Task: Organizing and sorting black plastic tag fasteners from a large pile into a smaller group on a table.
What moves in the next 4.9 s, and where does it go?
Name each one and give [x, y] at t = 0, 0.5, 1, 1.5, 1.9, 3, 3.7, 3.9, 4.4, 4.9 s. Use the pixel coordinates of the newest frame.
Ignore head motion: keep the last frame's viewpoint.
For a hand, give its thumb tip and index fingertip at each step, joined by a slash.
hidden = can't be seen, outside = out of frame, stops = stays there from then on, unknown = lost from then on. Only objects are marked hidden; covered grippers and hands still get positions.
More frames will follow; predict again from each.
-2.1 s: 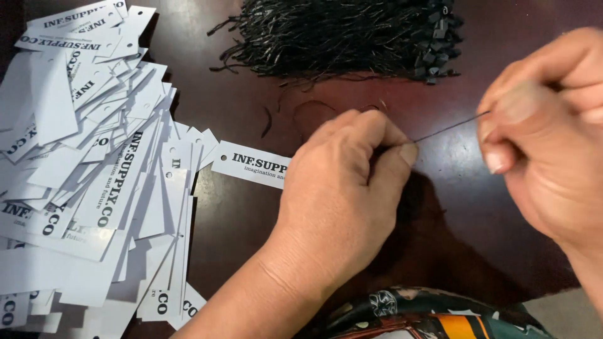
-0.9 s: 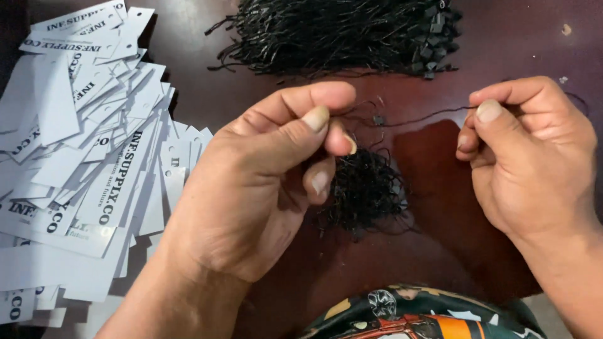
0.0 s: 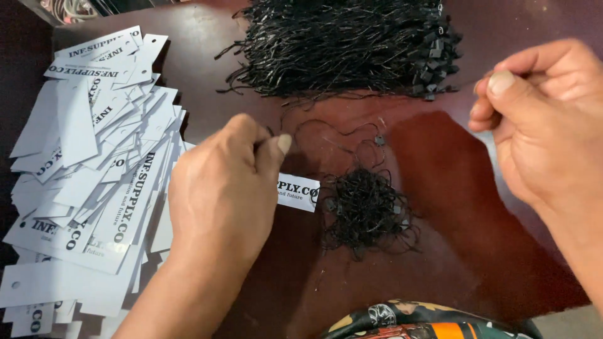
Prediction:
black string tag fastener: [386, 113] [362, 39] hidden hidden hidden hidden hidden hidden hidden hidden
black string tag fastener: hidden hidden hidden hidden [456, 179] [463, 132] [398, 170] [401, 162] [389, 157] [387, 95]
small tangled clump of black fasteners: [365, 211] [365, 211] [365, 211] [378, 203] [385, 204] [353, 216] stops
left hand: [280, 138]/[260, 157] [260, 59]/[262, 68] [271, 83]/[266, 69] [363, 210]/[365, 197] [362, 211]/[367, 188] [370, 161]/[377, 186] [306, 178]/[320, 202] [299, 174]/[313, 184] [283, 160]/[291, 177] [273, 111]/[282, 124]
right hand: [494, 81]/[512, 65] [466, 13]/[473, 6] [488, 23]/outside [409, 208]/[418, 211] [530, 174]/[515, 151] [564, 102]/[572, 93] [485, 154]/[486, 146] [494, 152]/[504, 139] [494, 151]/[508, 141] [504, 83]/[519, 69]

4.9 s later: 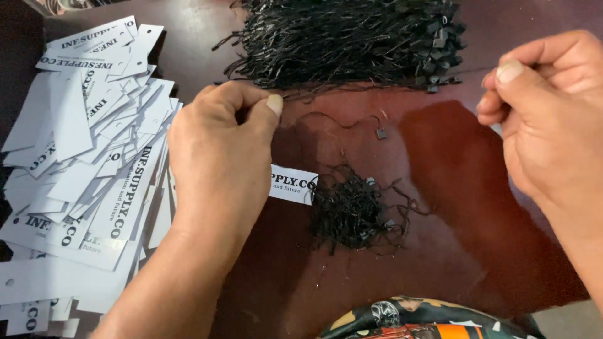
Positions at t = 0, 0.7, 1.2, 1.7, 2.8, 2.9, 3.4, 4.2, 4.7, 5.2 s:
black string tag fastener: [386, 85] [370, 20] [371, 29] hidden hidden hidden hidden hidden hidden hidden
black string tag fastener: hidden hidden hidden hidden [425, 180] [422, 179] [414, 179] [433, 157] [446, 165] [452, 159]
small tangled clump of black fasteners: [349, 211] [349, 211] [349, 211] [349, 211] [406, 193] [407, 194] [404, 190] [419, 184] hidden hidden
left hand: [270, 101]/[279, 115] [258, 51]/[270, 59] [270, 60]/[278, 71] [329, 169]/[336, 161] [411, 192]/[398, 188] [403, 187]/[394, 194] [390, 192]/[392, 190] [424, 192]/[417, 147] [443, 184]/[440, 161] [435, 169]/[407, 195]
right hand: [505, 71]/[521, 57] outside [463, 2]/outside [411, 164]/[403, 155] [433, 186]/[444, 185] [426, 188]/[433, 180] [413, 179]/[408, 169] [450, 155]/[445, 143] [475, 157]/[472, 148] [460, 159]/[461, 129]

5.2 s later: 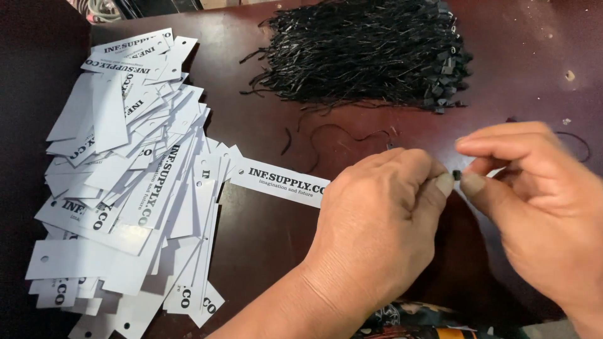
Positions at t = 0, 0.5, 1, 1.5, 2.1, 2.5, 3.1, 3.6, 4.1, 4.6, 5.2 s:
black string tag fastener: [456, 175] [463, 183] [450, 189] [458, 181] [462, 169] [447, 182] [476, 168] [501, 154] [443, 100] [389, 23] [378, 42]
small tangled clump of black fasteners: hidden hidden hidden hidden hidden hidden hidden [398, 217] [371, 210] stops
left hand: [441, 182]/[414, 204] [455, 187]/[435, 210] [464, 200]/[436, 201] [445, 196]/[420, 209] [417, 190]/[395, 204] [454, 217]/[436, 143] [460, 173]/[462, 195] [407, 199]/[407, 216] [327, 123]/[331, 143] [291, 32]/[288, 54] [288, 57]/[293, 69]
right hand: [464, 176]/[466, 149] [478, 182]/[473, 175] [474, 184]/[474, 172] [495, 168]/[498, 163] [506, 167]/[512, 146] [501, 168]/[492, 166] [506, 159]/[496, 164] outside/[585, 115] [559, 80]/[559, 77] [484, 11]/[508, 23] [456, 26]/[461, 20]

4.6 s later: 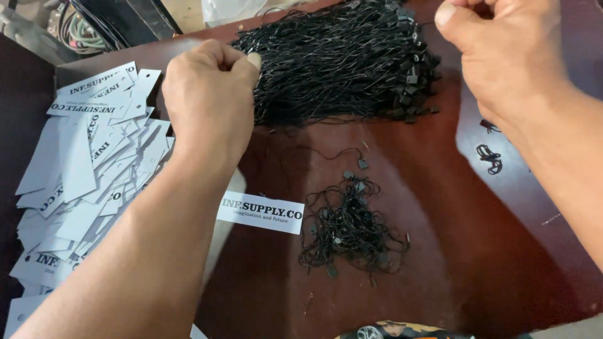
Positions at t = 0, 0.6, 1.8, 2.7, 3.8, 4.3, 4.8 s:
black string tag fastener: [349, 40] [343, 57] hidden hidden hidden hidden hidden
black string tag fastener: hidden hidden hidden hidden [426, 173] [403, 162] [405, 196]
small tangled clump of black fasteners: [349, 232] [349, 232] [358, 225] [361, 228] [364, 259] stops
left hand: [250, 59]/[250, 82] [253, 82]/[260, 94] [339, 238]/[338, 220] [339, 238]/[336, 222] [374, 194]/[379, 216] [337, 174]/[350, 198] [338, 190]/[348, 211]
right hand: [446, 15]/[469, 28] [422, 32]/[424, 26] [405, 212]/[388, 198] [380, 198]/[384, 207] [469, 162]/[482, 141] [455, 161]/[448, 132] [466, 164]/[450, 162]

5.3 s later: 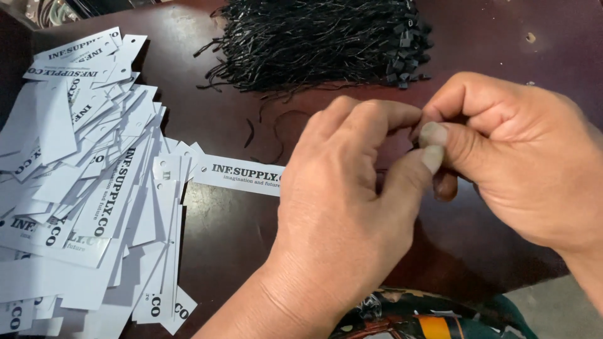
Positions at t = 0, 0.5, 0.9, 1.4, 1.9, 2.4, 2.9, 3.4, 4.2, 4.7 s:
black string tag fastener: [417, 138] [413, 130] [396, 133] [401, 129] [452, 126] [385, 105] [362, 13] [348, 5] [341, 20] hidden
small tangled clump of black fasteners: [359, 206] [359, 206] [359, 206] [359, 206] [371, 198] [351, 195] stops
left hand: [428, 151]/[418, 129] [399, 141]/[387, 148] [376, 140]/[378, 142] [360, 139]/[358, 166] [363, 185]/[367, 200] [286, 136]/[283, 166] [259, 27]/[248, 60] [252, 25]/[247, 42] [248, 47]/[254, 55] [228, 55]/[234, 46]
right hand: [417, 127]/[420, 145] [442, 92]/[407, 125] [395, 129]/[411, 153] [446, 113]/[469, 92] [523, 68]/[529, 61] [486, 74]/[495, 61] outside outside outside outside

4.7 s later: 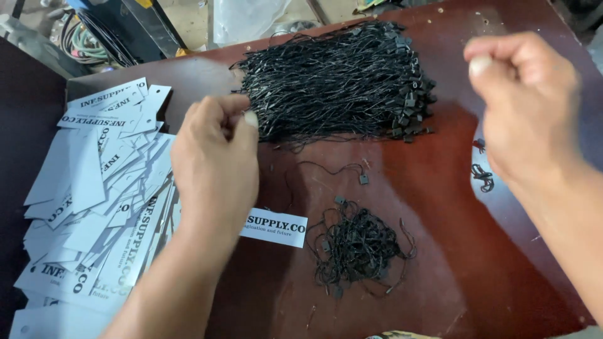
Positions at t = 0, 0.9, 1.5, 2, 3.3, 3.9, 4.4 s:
black string tag fastener: hidden [336, 203] [428, 175] [412, 194] [373, 196] [361, 130] [354, 75]
left hand: [244, 118]/[249, 108] [320, 243]/[315, 235] [347, 228]/[355, 240] [382, 208]/[392, 221] [272, 204]/[263, 258] [259, 163]/[269, 166] [261, 101]/[260, 124]
right hand: [477, 63]/[472, 47] [340, 196]/[349, 199] [522, 117]/[538, 117] [453, 160]/[449, 165] [462, 167]/[463, 159] [465, 103]/[467, 92] [442, 48]/[446, 41]

